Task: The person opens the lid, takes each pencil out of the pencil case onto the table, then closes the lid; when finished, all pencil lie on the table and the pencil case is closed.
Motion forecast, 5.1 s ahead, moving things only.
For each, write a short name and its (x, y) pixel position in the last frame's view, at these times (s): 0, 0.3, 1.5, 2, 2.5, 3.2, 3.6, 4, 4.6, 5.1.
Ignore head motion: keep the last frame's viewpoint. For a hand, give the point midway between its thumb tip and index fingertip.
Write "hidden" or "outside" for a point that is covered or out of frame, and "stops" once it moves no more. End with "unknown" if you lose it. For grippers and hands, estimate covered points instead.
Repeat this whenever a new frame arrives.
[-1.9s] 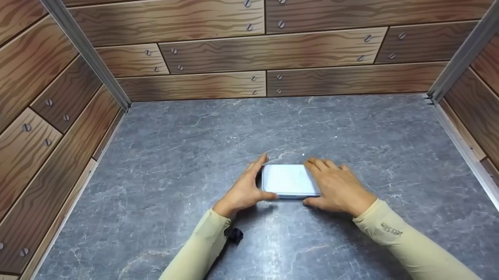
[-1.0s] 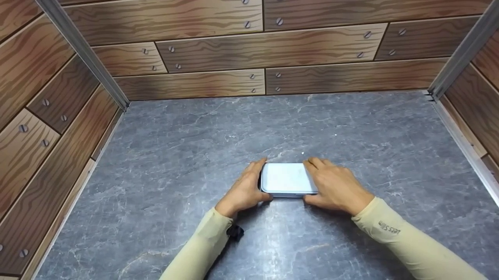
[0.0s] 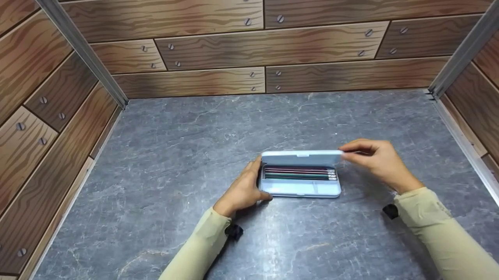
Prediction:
red striped pencil: (300, 170) (300, 170) (300, 170) (301, 171) (302, 170) (328, 162) (363, 163) (356, 182) (356, 186) (356, 188)
right hand: (344, 156) (343, 144) (316, 167) (316, 174) (318, 175) (345, 174) (372, 178) (363, 191) (362, 195) (340, 170)

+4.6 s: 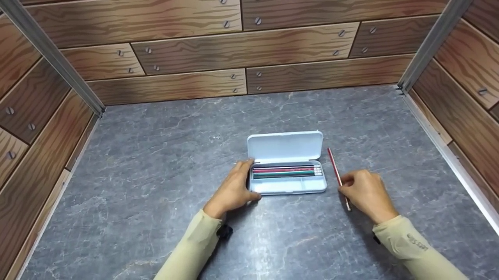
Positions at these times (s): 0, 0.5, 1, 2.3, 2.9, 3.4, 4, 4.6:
green striped pencil: (287, 173) (287, 173) (287, 174) (289, 167) (317, 150) (347, 153) (345, 176) (344, 178)
right hand: (345, 187) (323, 164) (303, 173) (304, 173) (328, 158) (354, 166) (352, 185) (351, 187)

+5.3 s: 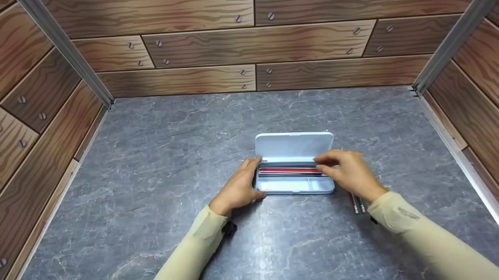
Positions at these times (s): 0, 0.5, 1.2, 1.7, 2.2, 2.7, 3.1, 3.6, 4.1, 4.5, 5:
black striped pencil: (295, 175) (294, 174) (294, 171) (294, 170) (307, 156) (348, 147) (363, 159) (361, 177) (358, 178) (357, 179) (346, 153)
right hand: (322, 167) (309, 171) (308, 174) (308, 174) (322, 166) (357, 158) (367, 170) (366, 184) (363, 187) (362, 188) (352, 176)

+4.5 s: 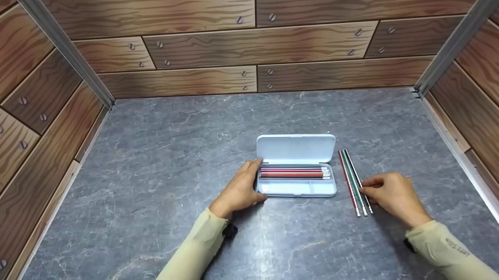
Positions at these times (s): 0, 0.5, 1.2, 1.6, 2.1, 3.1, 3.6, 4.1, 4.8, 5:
red striped pencil: (295, 175) (295, 175) (295, 175) (295, 175) (295, 177) (294, 176) (294, 173) (308, 158) (359, 154) (365, 161)
right hand: (364, 191) (354, 179) (316, 175) (314, 178) (313, 178) (315, 182) (315, 180) (330, 170) (372, 170) (377, 175)

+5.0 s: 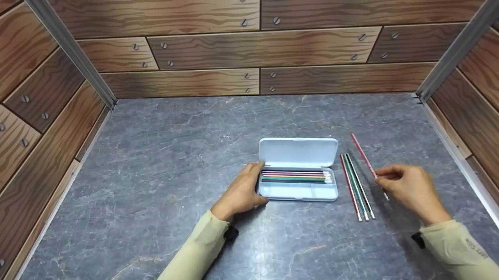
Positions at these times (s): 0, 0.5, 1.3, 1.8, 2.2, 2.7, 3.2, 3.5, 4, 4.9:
red striped pencil: (370, 166) (367, 183) (366, 184) (360, 176) stops
black striped pencil: (296, 182) (296, 182) (296, 182) (296, 182) (296, 182) (297, 181) (298, 182) (298, 182) (297, 180) (320, 164)
right hand: (379, 180) (374, 195) (372, 197) (356, 175) (324, 182) (319, 184) (319, 185) (318, 185) (316, 185) (343, 178)

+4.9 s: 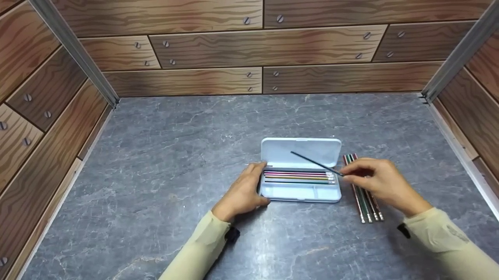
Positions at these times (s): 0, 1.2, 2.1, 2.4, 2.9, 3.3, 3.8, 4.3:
black striped pencil: (323, 166) (378, 183) (374, 185) (367, 175) stops
right hand: (346, 179) (388, 196) (382, 198) (380, 186) (336, 174) (317, 179) stops

